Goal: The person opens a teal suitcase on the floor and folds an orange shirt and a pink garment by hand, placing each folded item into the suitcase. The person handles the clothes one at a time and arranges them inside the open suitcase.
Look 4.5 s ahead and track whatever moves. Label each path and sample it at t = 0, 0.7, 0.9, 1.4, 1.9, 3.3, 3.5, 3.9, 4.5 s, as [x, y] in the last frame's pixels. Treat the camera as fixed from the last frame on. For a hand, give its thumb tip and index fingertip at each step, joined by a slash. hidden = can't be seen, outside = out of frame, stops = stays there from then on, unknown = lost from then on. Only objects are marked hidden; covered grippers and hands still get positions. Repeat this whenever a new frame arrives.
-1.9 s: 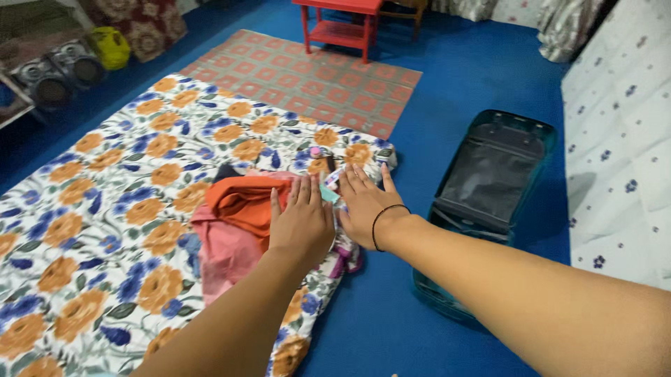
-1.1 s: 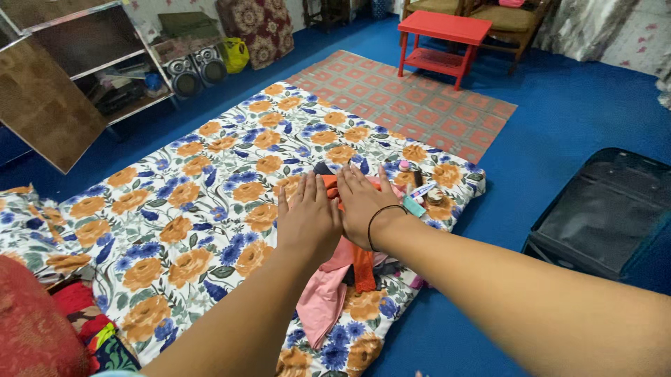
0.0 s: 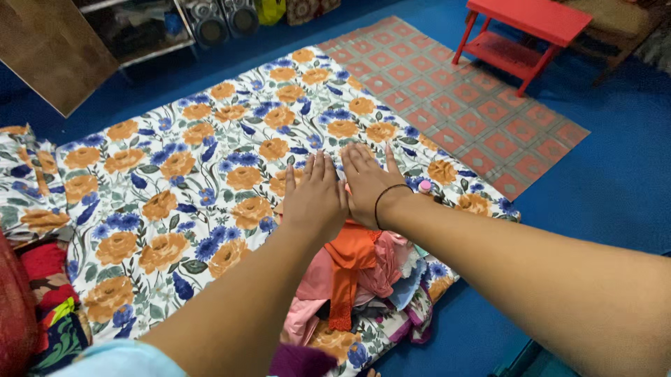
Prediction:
orange shirt: [350, 247] [350, 247] [350, 247] [350, 247] [336, 246] [368, 184] [399, 164] [446, 156] [481, 207]
left hand: [340, 184]/[324, 156] [320, 170]/[312, 152] [324, 172]/[316, 155] [337, 200]/[330, 180] [328, 234]/[325, 220] [383, 112]/[372, 116] [403, 83]/[386, 75] [516, 100]/[480, 100] [559, 118]/[560, 113]
right hand: [345, 185]/[346, 149] [323, 172]/[325, 147] [328, 173]/[330, 151] [338, 202]/[338, 179] [357, 232]/[346, 209] [407, 103]/[407, 107] [438, 65]/[430, 79] [516, 30]/[501, 42] [662, 96]/[615, 112]

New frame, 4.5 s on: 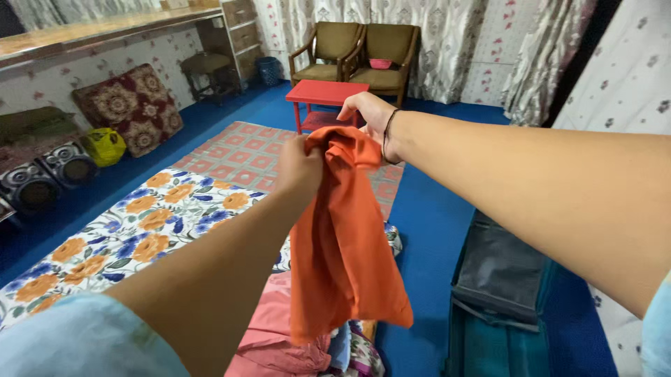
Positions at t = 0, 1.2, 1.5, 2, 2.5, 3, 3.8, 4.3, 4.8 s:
orange shirt: [342, 236] [433, 198] [399, 154] [447, 234] [480, 225] [469, 239] [529, 263] [494, 249] [484, 248]
left hand: [315, 150]/[318, 148] [340, 91]/[351, 85] [283, 32]/[287, 21] [403, 145]/[398, 149] [451, 125]/[445, 129] [461, 73]/[454, 86] [451, 89]/[458, 91] [454, 146]/[441, 133] [524, 102]/[495, 114]
right hand: [341, 120]/[333, 135] [418, 114]/[421, 108] [480, 147]/[480, 146] [466, 105]/[462, 113] [465, 99]/[465, 103] [495, 148]/[503, 145] [500, 174]/[498, 146] [556, 139]/[547, 144] [549, 132]/[523, 128]

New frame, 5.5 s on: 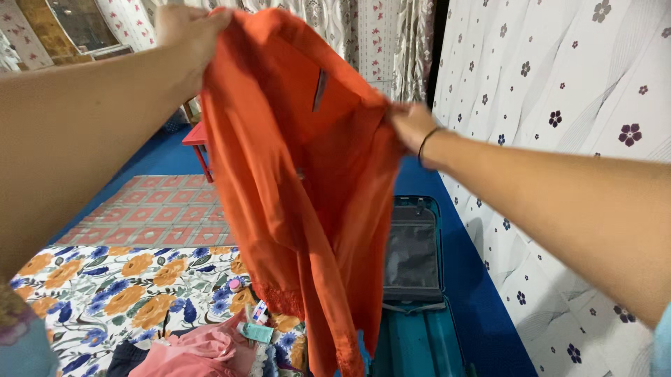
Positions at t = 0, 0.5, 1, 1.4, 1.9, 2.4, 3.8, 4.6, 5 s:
orange shirt: [309, 183] [335, 192] [351, 214] [359, 192] [321, 199] [345, 225] [312, 168] [305, 163] [304, 160]
left hand: [229, 12]/[220, 33] [225, 69]/[225, 74] [301, 70]/[313, 80] [298, 76]/[313, 83] [248, 83]/[263, 98] [301, 60]/[306, 82] [191, 323]/[229, 322] [201, 330]/[227, 325] [201, 323]/[222, 317]
right hand: [381, 112]/[376, 118] [413, 51]/[397, 64] [368, 66]/[375, 72] [351, 69]/[351, 71] [389, 64]/[383, 78] [318, 72]/[314, 77] [395, 167]/[381, 114] [342, 210]/[343, 189] [310, 210]/[323, 181]

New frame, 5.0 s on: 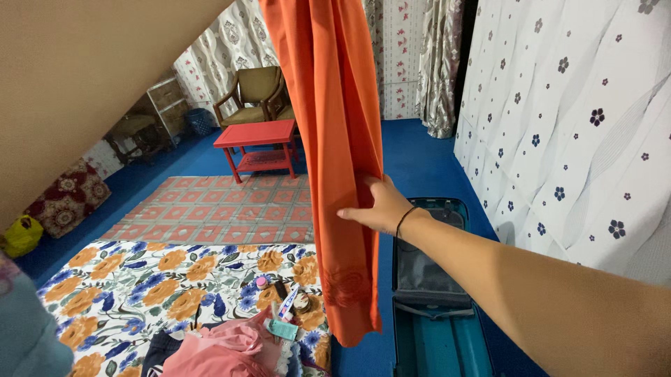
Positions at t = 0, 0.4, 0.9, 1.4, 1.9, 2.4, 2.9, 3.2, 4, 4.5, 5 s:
orange shirt: [338, 162] [326, 174] [280, 155] [303, 156] [372, 150] [394, 211] [364, 198] [357, 173] [340, 240] [358, 261] [364, 235]
left hand: [232, 316]/[252, 312] [202, 138]/[212, 134] [179, 35]/[177, 34] [197, 42]/[193, 42] [218, 60]/[219, 70] [226, 265]/[239, 269] [224, 313]/[242, 314] [243, 315]/[249, 322] [273, 103]/[286, 130] [315, 147]/[321, 175] [331, 144]/[344, 157]
right hand: [343, 213]/[356, 184] [354, 202]/[358, 198] [461, 107]/[461, 110] [460, 127]/[459, 124] [507, 70]/[501, 82] [358, 197]/[357, 206] [389, 199]/[365, 222] [395, 159]/[364, 171] [354, 130]/[335, 127] [352, 179]/[339, 182] [358, 150]/[347, 160]

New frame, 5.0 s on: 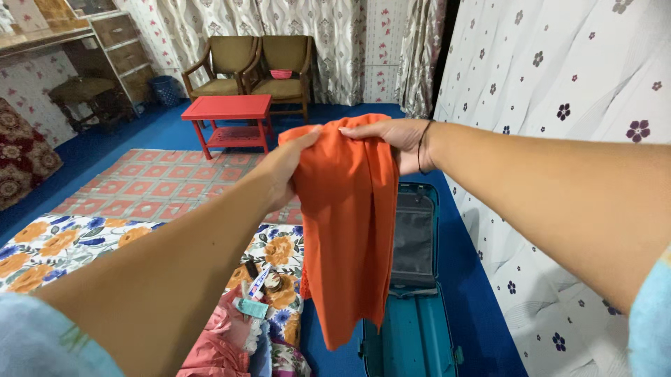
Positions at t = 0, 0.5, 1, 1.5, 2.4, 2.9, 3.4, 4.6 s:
orange shirt: [348, 220] [347, 221] [351, 186] [357, 209] [368, 198] [362, 187] [347, 142] [335, 176]
left hand: [316, 125]/[329, 139] [302, 112]/[308, 123] [303, 99]/[335, 145] [293, 94]/[300, 111] [330, 98]/[327, 104] [335, 105]/[325, 99] [338, 83]/[310, 26] [317, 106]/[319, 114]
right hand: [345, 132]/[333, 142] [349, 103]/[346, 114] [371, 78]/[360, 86] [384, 87]/[374, 91] [379, 117]/[369, 110] [382, 100]/[370, 87] [383, 62]/[381, 40] [367, 93]/[351, 94]

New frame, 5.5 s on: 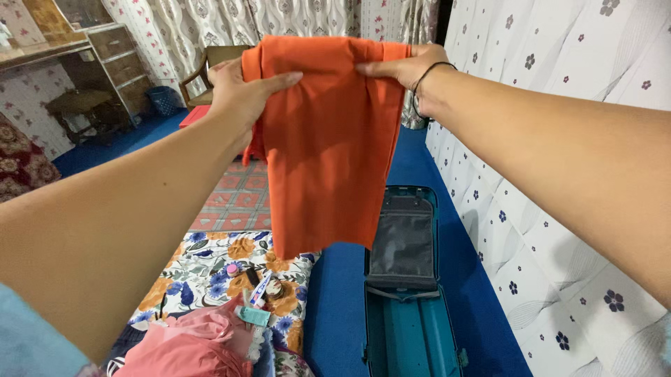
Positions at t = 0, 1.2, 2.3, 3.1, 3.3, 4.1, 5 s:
orange shirt: [327, 141] [332, 185] [417, 267] [415, 258] [408, 250] [408, 263] [406, 292]
left hand: [301, 77]/[279, 59] [297, 99]/[298, 98] [391, 201]/[384, 200] [397, 215]/[392, 214] [393, 213]/[389, 213] [399, 244]/[392, 238] [398, 269]/[391, 258]
right hand: [363, 69]/[373, 62] [372, 92]/[365, 99] [447, 203]/[440, 210] [437, 218]/[434, 224] [433, 217]/[430, 222] [424, 241]/[421, 246] [417, 275]/[423, 260]

